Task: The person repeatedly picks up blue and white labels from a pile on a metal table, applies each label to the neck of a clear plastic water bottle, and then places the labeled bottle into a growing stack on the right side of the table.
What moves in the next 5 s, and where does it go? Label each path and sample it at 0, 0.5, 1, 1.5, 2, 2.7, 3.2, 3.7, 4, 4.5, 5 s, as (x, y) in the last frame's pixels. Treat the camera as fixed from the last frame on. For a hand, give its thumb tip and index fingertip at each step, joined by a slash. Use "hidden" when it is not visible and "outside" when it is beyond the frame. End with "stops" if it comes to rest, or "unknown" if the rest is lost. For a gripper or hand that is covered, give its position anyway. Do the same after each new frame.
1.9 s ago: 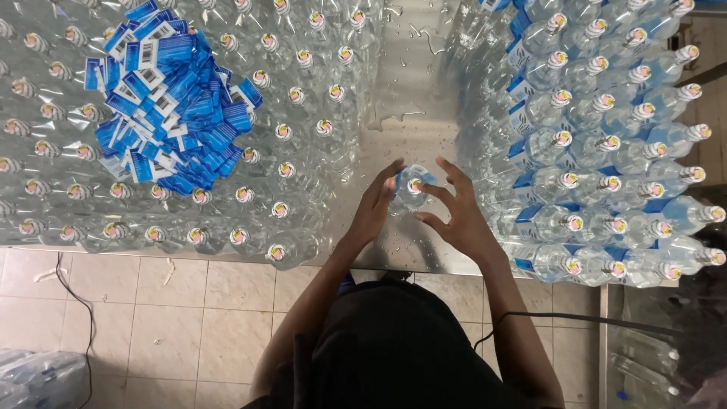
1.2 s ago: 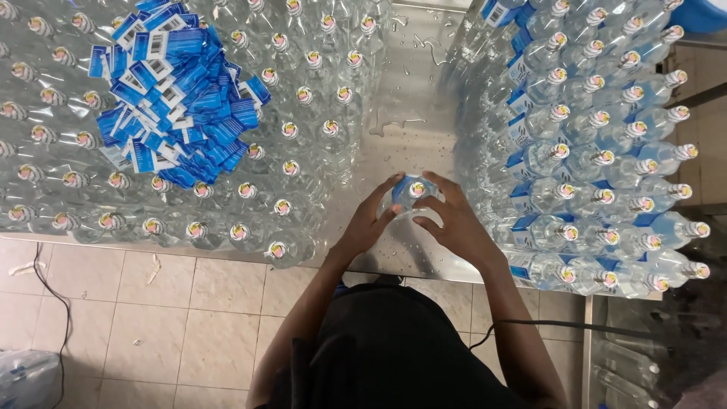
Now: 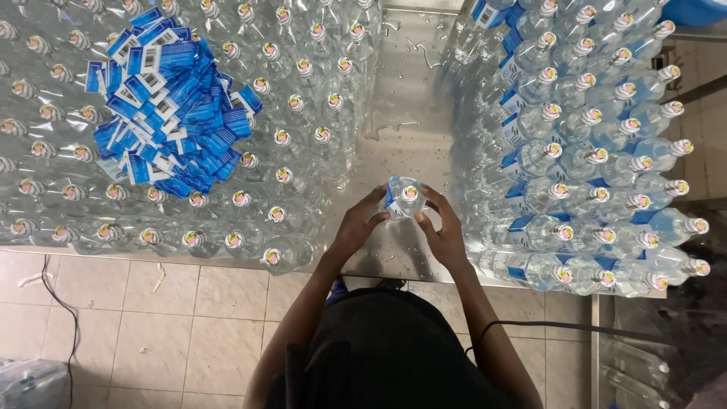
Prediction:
left hand: (392, 213)/(386, 186) (389, 211)/(385, 192) (385, 211)/(382, 207) (380, 204)/(375, 186) (392, 205)/(391, 176) (387, 197)/(387, 172) (391, 209)/(389, 177) (405, 218)/(388, 183) (399, 215)/(383, 184) (385, 206)/(384, 181) (392, 214)/(386, 180)
right hand: (416, 213)/(422, 189) (413, 218)/(434, 184) (425, 200)/(424, 193) (429, 199)/(427, 182) (417, 208)/(421, 184) (398, 208)/(409, 174) (409, 210)/(420, 180) (427, 203)/(421, 185) (425, 200)/(421, 180) (428, 189)/(417, 180) (427, 200)/(422, 184)

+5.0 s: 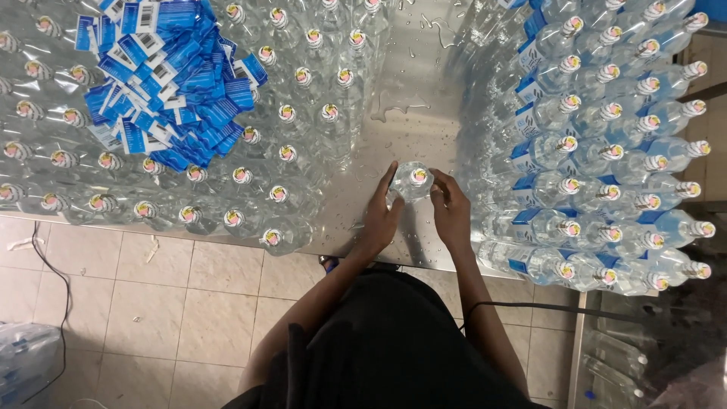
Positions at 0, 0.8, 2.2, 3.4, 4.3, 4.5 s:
left hand: (399, 199)/(394, 163) (417, 203)/(393, 165) (416, 205)/(399, 156) (404, 194)/(385, 162) (386, 172)/(391, 165) (386, 173)/(387, 165)
right hand: (435, 186)/(432, 169) (425, 195)/(419, 194) (424, 192)/(427, 192) (426, 193)/(429, 175) stops

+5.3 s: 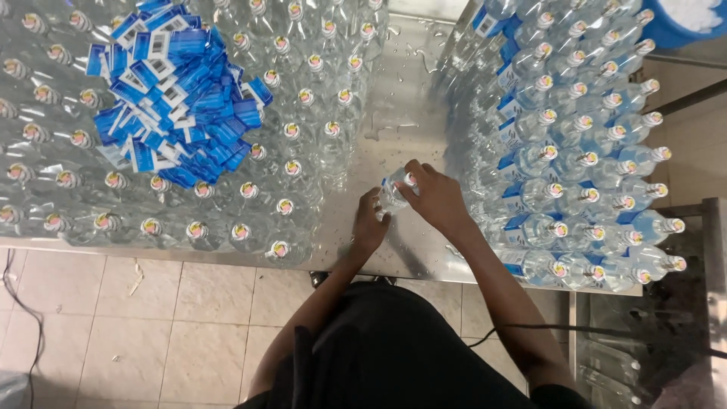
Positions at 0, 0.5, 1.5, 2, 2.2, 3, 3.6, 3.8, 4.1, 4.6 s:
clear plastic water bottle: (396, 191) (456, 88) (480, 55) stops
blue and white sleeve label: (394, 189) (461, 80) (488, 47) stops
clear plastic water bottle: hidden hidden (374, 68) (413, 170) (411, 189) (419, 180) stops
blue and white sleeve label: hidden hidden hidden hidden (142, 120) (372, 197) (400, 216) (424, 214) (427, 216) (418, 227)
left hand: (386, 208)/(377, 185) (368, 257)/(368, 249) (146, 198)/(153, 187) (167, 139)/(165, 122) (172, 136)/(163, 117) (349, 188)/(352, 172) (389, 187)/(395, 215) (402, 201)/(402, 193) (419, 211)/(411, 201) (422, 213)/(421, 209)
right hand: (400, 183)/(408, 171) (469, 63)/(476, 53) (364, 42)/(375, 36) (419, 153)/(429, 149) (412, 174)/(424, 170) (386, 182)/(378, 174) (404, 197)/(415, 213) (433, 194)/(432, 200) (427, 214)/(451, 190) (428, 222)/(432, 200)

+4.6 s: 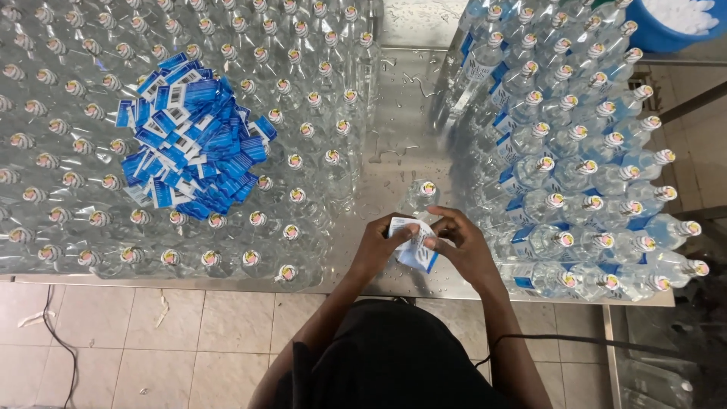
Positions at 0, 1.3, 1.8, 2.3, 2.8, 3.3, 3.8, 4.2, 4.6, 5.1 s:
blue and white sleeve label: (415, 244) (424, 185) (424, 187) (426, 191) stops
left hand: (416, 230)/(417, 227) (426, 188)/(413, 171) (412, 190)/(411, 176) (436, 206)/(406, 170) (437, 208)/(414, 171) (434, 210)/(411, 173) (434, 211)/(414, 172) (433, 215)/(417, 171) (437, 213)/(417, 170) (440, 212)/(417, 174)
right hand: (423, 239)/(428, 217) (436, 177)/(433, 184) (448, 194)/(448, 182) (443, 204)/(448, 192) (449, 200)/(450, 198) (446, 199)/(447, 184) (447, 207)/(447, 197) (444, 206)/(447, 204) (436, 202)/(449, 179) (444, 204)/(446, 185)

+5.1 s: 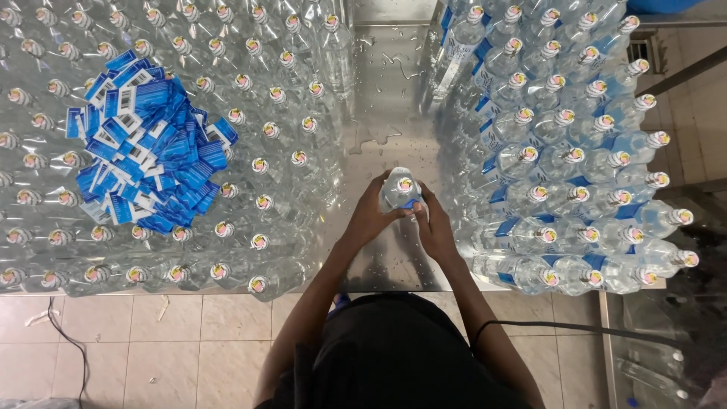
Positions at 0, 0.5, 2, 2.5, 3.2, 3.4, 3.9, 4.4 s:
clear plastic water bottle: (401, 192) (403, 191) (397, 194) (435, 119) (453, 86) stops
blue and white sleeve label: (401, 192) (402, 193) (395, 192) (440, 108) (456, 83) stops
clear plastic water bottle: (335, 55) (335, 55) (335, 55) (335, 55) (335, 55) (345, 65) (397, 177) (388, 199)
blue and white sleeve label: hidden hidden hidden hidden hidden hidden (110, 183) (248, 192)
left hand: (414, 211)/(390, 170) (416, 213)/(392, 173) (378, 185)/(380, 180) (348, 278)/(351, 266) (113, 268)/(122, 253) (116, 200)/(113, 170) (124, 192)/(117, 187) (208, 204)/(211, 190)
right hand: (418, 203)/(421, 181) (419, 199)/(423, 178) (395, 189)/(404, 174) (453, 85)/(455, 67) (314, 32)/(318, 8) (323, 40)/(339, 37) (393, 142)/(402, 151) (379, 187)/(395, 176)

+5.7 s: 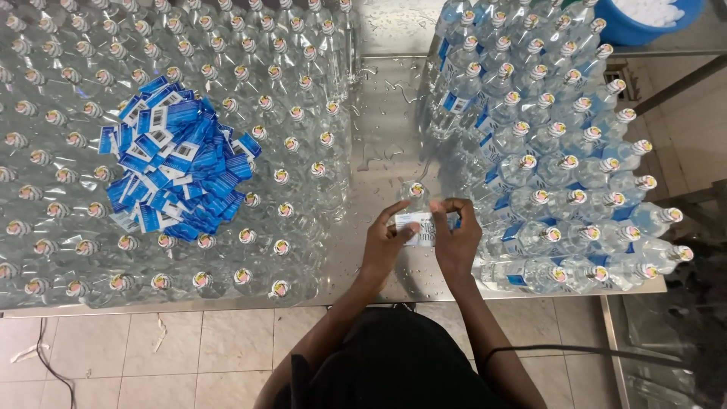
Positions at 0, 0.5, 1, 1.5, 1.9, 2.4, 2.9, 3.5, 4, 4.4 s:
blue and white sleeve label: (421, 228) (404, 233) (406, 255) (418, 198) (416, 194) (418, 198) (418, 195) (416, 199) stops
left hand: (415, 222)/(405, 200) (419, 225)/(412, 207) (380, 226)/(398, 236) (404, 192)/(401, 177) (407, 184)/(402, 174) (413, 176)/(415, 165) (405, 179)/(409, 170) (404, 195)/(404, 178) (398, 195)/(401, 182) (394, 202)/(396, 187)
right hand: (434, 202)/(441, 207) (417, 236)/(426, 228) (426, 237)/(427, 245) (440, 192)/(443, 188) (432, 188)/(430, 182) (424, 197)/(437, 181) (412, 209)/(430, 177) (408, 217)/(435, 186) (408, 216)/(432, 191) (406, 217)/(432, 192)

